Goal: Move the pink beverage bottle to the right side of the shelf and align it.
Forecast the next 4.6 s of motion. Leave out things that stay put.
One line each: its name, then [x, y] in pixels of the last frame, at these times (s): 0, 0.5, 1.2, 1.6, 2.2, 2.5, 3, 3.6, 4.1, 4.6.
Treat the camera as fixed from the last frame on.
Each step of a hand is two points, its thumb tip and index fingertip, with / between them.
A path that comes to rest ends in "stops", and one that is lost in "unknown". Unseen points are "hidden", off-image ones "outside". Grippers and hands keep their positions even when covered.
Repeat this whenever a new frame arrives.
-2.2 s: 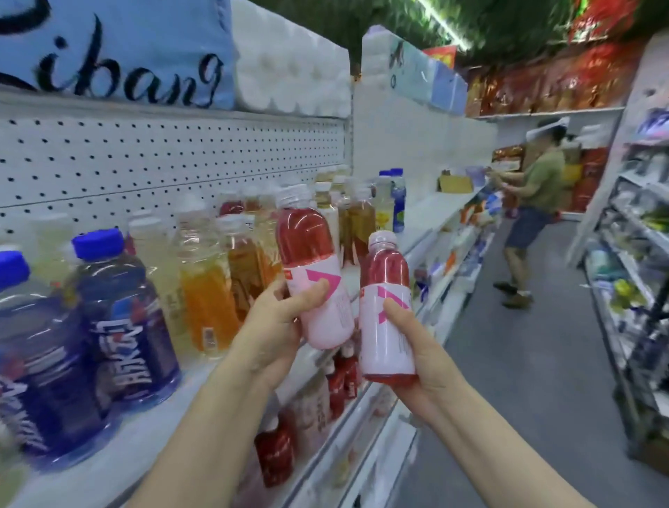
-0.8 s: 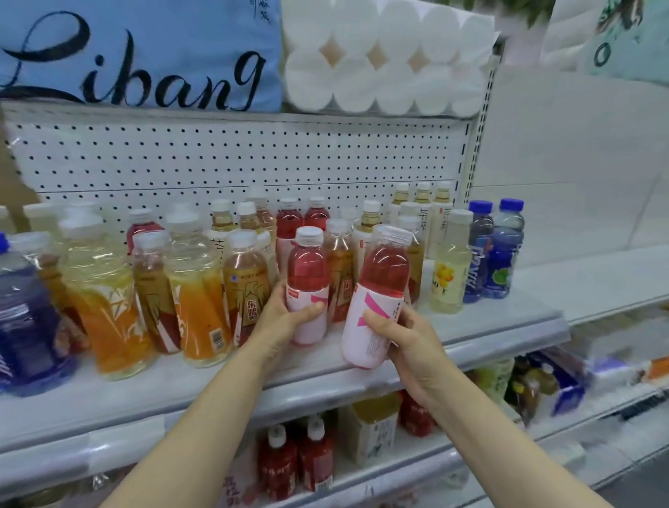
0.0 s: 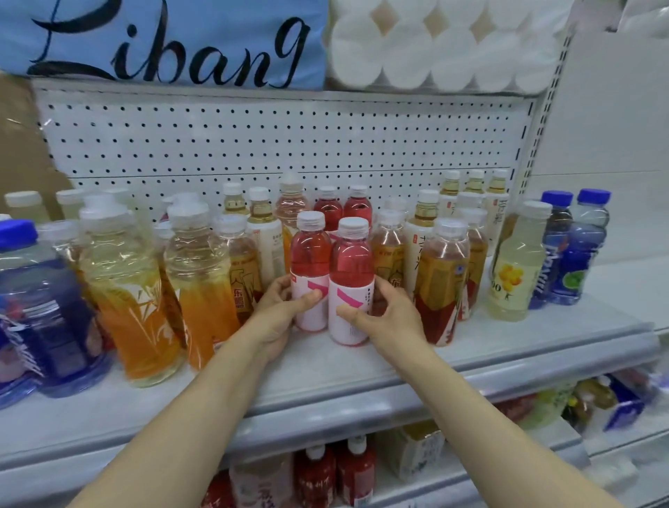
gold-label energy drink bottle: [441, 283] [441, 283] [486, 287] [506, 286] [498, 287] [504, 287] [499, 283] outside outside outside
gold-label energy drink bottle: [388, 255] [388, 255] [388, 255] [439, 274] [489, 296] [470, 295] [453, 284] outside outside outside
left hand: [328, 298]/[307, 277] [317, 272]/[306, 264] [439, 220]/[397, 190] [422, 215]/[404, 202] [479, 282]/[423, 255] [462, 311]/[415, 274] [436, 292]/[397, 263] outside outside outside
right hand: [336, 307]/[352, 275] [374, 290]/[401, 271] [463, 312]/[480, 287] [487, 312]/[496, 277] [490, 322]/[494, 279] [499, 313]/[487, 281] [483, 315]/[491, 268] outside/[36, 372] outside outside

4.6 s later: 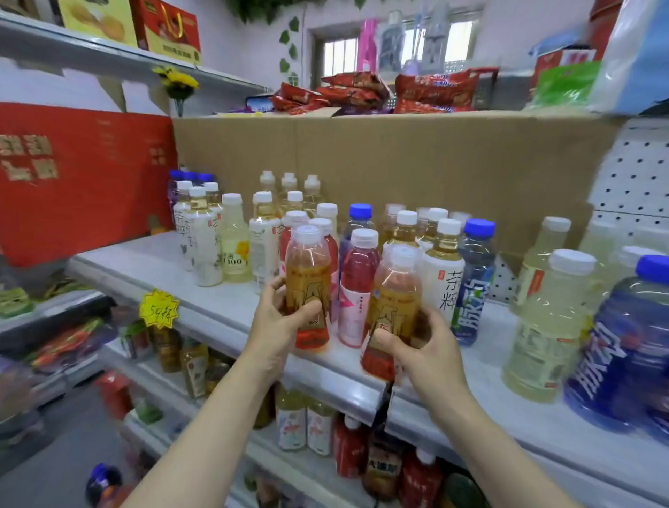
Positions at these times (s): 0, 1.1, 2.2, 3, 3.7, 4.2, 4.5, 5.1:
gold-label energy drink bottle: [392, 312] [390, 296] [390, 296] [390, 296] [390, 296] [390, 296] hidden hidden
pink drink bottle: [292, 241] [296, 260] [251, 263] [236, 260] [201, 242] [495, 343] outside outside
pink drink bottle: [327, 257] [327, 257] [327, 257] [244, 270] [265, 255] outside hidden hidden
left hand: [321, 306]/[297, 279] [298, 222]/[288, 207] [253, 264]/[249, 222] [228, 280]/[225, 252] [183, 263]/[207, 241] [496, 408]/[495, 330] outside outside
right hand: [373, 333]/[401, 303] [298, 251]/[333, 221] [251, 208]/[295, 192] [229, 239]/[241, 217] [219, 295]/[255, 267] outside/[633, 436] unknown

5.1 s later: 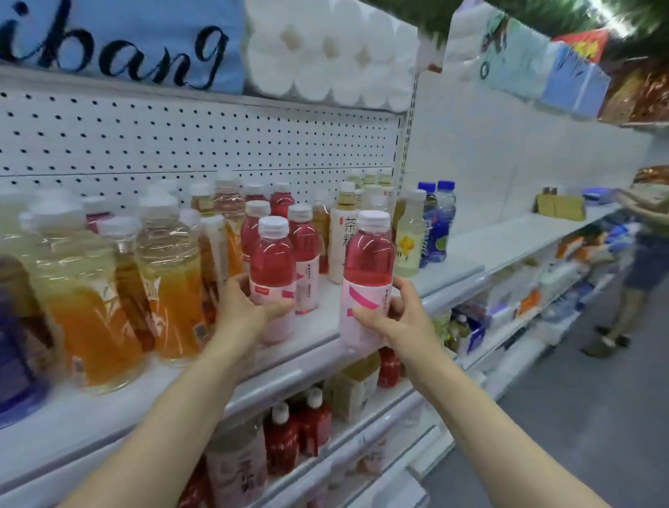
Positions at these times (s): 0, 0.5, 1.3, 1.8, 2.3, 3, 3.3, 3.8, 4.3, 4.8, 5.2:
pink drink bottle: [273, 281] [270, 253] [287, 240] [287, 240] [287, 240] [287, 240] [287, 240] [287, 240] [287, 240] [287, 240] hidden
pink drink bottle: [367, 281] [342, 258] [335, 253] [315, 244] [321, 233] stops
gold-label energy drink bottle: [373, 241] [373, 241] [374, 239] [401, 249] [403, 248] [400, 250] [411, 249] [410, 248] [406, 249] [411, 239] [313, 289]
white-label tea bottle: [343, 233] [343, 233] [343, 233] [343, 233] [352, 234] [304, 257] [307, 247] stops
gold-label energy drink bottle: [321, 230] [321, 230] [321, 230] [321, 230] [321, 230] [321, 230] [321, 230] [343, 230] [394, 247] [388, 242] [274, 300]
left hand: [296, 299]/[259, 271] [290, 269]/[256, 252] [352, 269]/[314, 232] [333, 254]/[290, 222] [368, 213]/[336, 199] [309, 232]/[274, 214] [392, 197]/[371, 168] [344, 196]/[334, 189] [399, 219]/[361, 215] [398, 253]/[357, 235] [282, 310]/[205, 298]
right hand: [351, 313]/[373, 278] [335, 283]/[348, 253] [372, 237]/[388, 199] [407, 250]/[413, 209] [410, 245]/[418, 209] [403, 251]/[411, 208] [412, 250]/[426, 210] [415, 245]/[423, 207] [414, 253]/[417, 225] [418, 255]/[415, 232] [346, 314]/[324, 269]

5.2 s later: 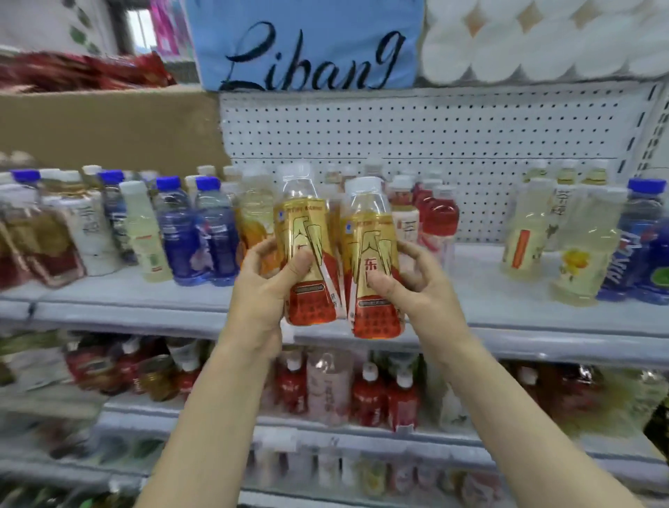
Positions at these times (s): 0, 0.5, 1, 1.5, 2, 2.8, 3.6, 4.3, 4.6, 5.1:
gold-label energy drink bottle: hidden [33, 230] [33, 230] [33, 230] [33, 230] [33, 230] [37, 238] outside stops
gold-label energy drink bottle: [372, 259] [100, 273] [7, 228] [1, 227] [19, 252] outside outside outside stops
gold-label energy drink bottle: [307, 245] [26, 286] outside outside [8, 230] outside stops
pink drink bottle: hidden [15, 229] [15, 229] [15, 229] [15, 229] [15, 229] [15, 229] [45, 233] [16, 239] [93, 251]
left hand: [314, 255]/[288, 239] outside outside outside outside outside outside outside outside outside/[1, 186]
right hand: [372, 280]/[386, 244] [69, 286]/[112, 255] outside/[15, 214] outside/[9, 217] outside/[13, 243] outside [27, 236]/[59, 213] outside/[24, 187] outside [5, 230]/[22, 209]

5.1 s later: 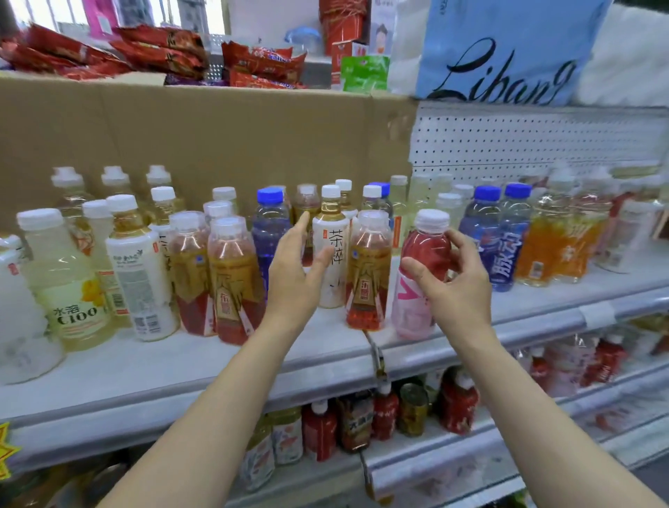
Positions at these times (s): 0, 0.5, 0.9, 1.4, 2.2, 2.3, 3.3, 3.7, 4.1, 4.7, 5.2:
pink drink bottle: [421, 274] [418, 272] [412, 271] [476, 262] outside outside [584, 225] stops
white-label tea bottle: [331, 246] [326, 251] [319, 260] [435, 219] outside outside outside outside outside outside outside
left hand: [329, 244]/[303, 211] [333, 248]/[327, 240] [337, 287]/[310, 249] [457, 265]/[404, 211] outside outside/[667, 216] outside outside outside/[663, 208] outside/[659, 215] outside/[635, 211]
right hand: [404, 262]/[438, 232] [407, 259]/[425, 230] [396, 270]/[413, 240] [484, 276]/[485, 243] outside outside outside outside outside outside outside

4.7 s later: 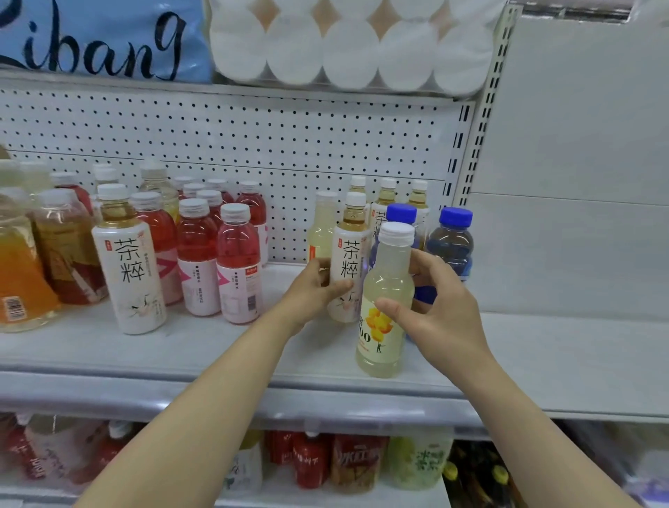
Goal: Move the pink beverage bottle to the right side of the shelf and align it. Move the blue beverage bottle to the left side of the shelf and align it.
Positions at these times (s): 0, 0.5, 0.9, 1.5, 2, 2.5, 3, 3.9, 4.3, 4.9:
white-label tea bottle: [349, 258] [348, 235] [348, 235] [348, 235] [348, 235] [348, 235] [348, 235] hidden hidden hidden
pale yellow lemon drink bottle: [386, 301] [384, 300] [324, 291] [325, 253] [325, 253] [325, 253] hidden hidden hidden hidden
blue bottle with peach label: [403, 225] [403, 225] [403, 225] [403, 225] [403, 225] [391, 273] [302, 247] outside outside outside
blue bottle with lime label: [450, 249] [450, 249] [450, 249] [450, 249] [446, 280] [454, 288] [393, 258] outside outside outside
left hand: [350, 285]/[337, 265] [342, 264]/[320, 253] [336, 314]/[317, 245] [309, 281]/[279, 246] [363, 258]/[318, 220] [408, 306]/[386, 270] [326, 286]/[305, 255] outside outside outside
right hand: [376, 302]/[401, 249] [373, 304]/[400, 250] [322, 291]/[347, 240] [335, 286]/[340, 255] [426, 287]/[449, 273] [431, 339]/[444, 300] [370, 299]/[381, 265] outside outside outside

